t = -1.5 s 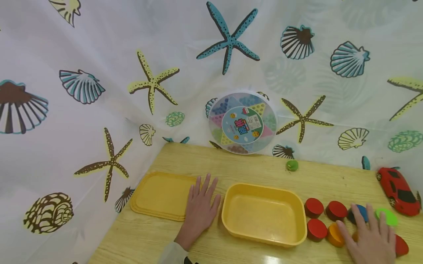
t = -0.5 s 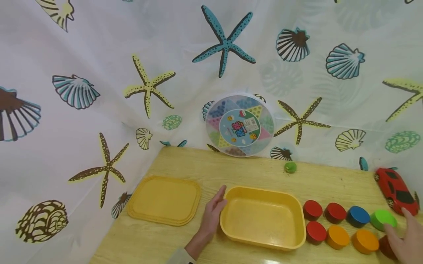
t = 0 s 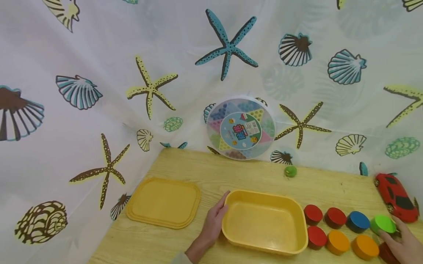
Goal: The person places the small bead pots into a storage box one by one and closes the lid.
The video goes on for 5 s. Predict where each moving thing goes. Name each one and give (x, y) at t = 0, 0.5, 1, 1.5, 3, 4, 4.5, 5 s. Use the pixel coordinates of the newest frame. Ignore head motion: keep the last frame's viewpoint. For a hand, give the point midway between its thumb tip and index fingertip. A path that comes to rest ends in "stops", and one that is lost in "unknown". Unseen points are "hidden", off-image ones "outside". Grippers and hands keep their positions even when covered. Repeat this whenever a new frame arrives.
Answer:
green bead pot: (383, 225) (383, 224) (386, 225) (384, 215) (248, 213) (235, 204) stops
right hand: (358, 214) (356, 214) (360, 216) (356, 205) (232, 207) (226, 199) (232, 198) (275, 198)

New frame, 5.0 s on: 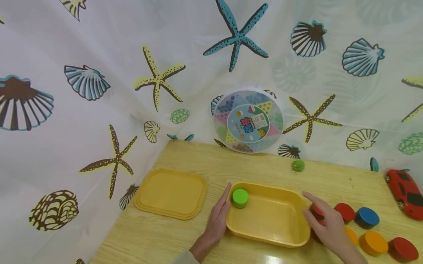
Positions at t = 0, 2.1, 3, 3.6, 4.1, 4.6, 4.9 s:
red bead pot: (403, 249) (404, 248) (402, 249) (403, 249) (401, 244) (400, 238) (387, 229)
right hand: (282, 193) (371, 227) (374, 232) (376, 232) unknown

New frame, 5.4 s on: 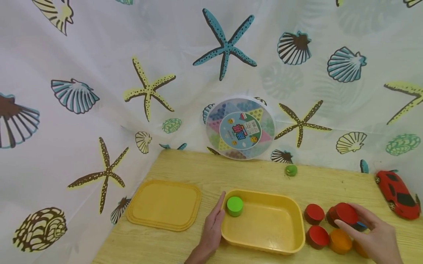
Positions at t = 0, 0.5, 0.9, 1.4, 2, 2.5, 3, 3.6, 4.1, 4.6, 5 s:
red bead pot: (345, 215) (310, 208) (283, 205) (262, 207) (254, 211) (253, 209) stops
right hand: (318, 202) (286, 196) (262, 196) (243, 199) (236, 203) (237, 202) (240, 199) (266, 192) (299, 189) (330, 189) (340, 196)

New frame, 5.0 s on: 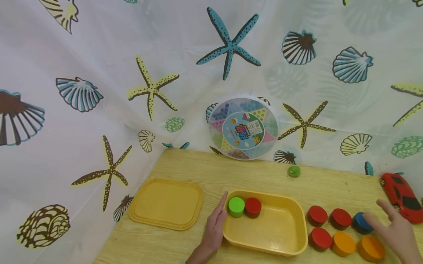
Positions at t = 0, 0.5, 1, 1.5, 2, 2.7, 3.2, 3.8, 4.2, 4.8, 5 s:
blue bead pot: (361, 222) (364, 222) (364, 222) (367, 221) (372, 217) (351, 205) (320, 203) (284, 206) (272, 210) (270, 211) (269, 211)
right hand: (344, 198) (335, 205) (335, 209) (338, 209) (344, 205) (326, 194) (296, 192) (263, 197) (254, 201) stops

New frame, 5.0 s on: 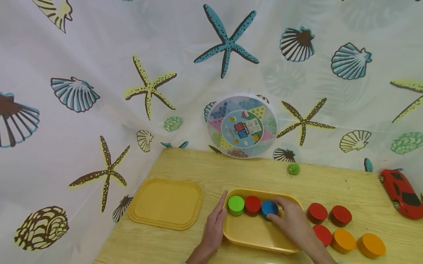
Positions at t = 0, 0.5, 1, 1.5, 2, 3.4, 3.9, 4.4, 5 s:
orange bead pot: (371, 246) (371, 246) (371, 246) (371, 246) (378, 242) (376, 238) (376, 234) (353, 221) (300, 211)
right hand: (253, 200) (280, 196) (331, 208) (340, 213) (338, 220) (347, 222) (348, 218) (325, 208) (278, 201)

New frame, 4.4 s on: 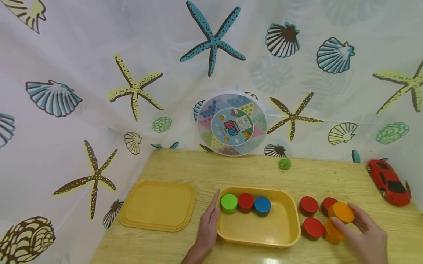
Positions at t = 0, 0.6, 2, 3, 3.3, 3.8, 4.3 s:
orange bead pot: (341, 213) (290, 206) (227, 223) stops
right hand: (315, 201) (270, 197) (216, 216) (285, 187) (308, 191) (308, 197) (307, 198)

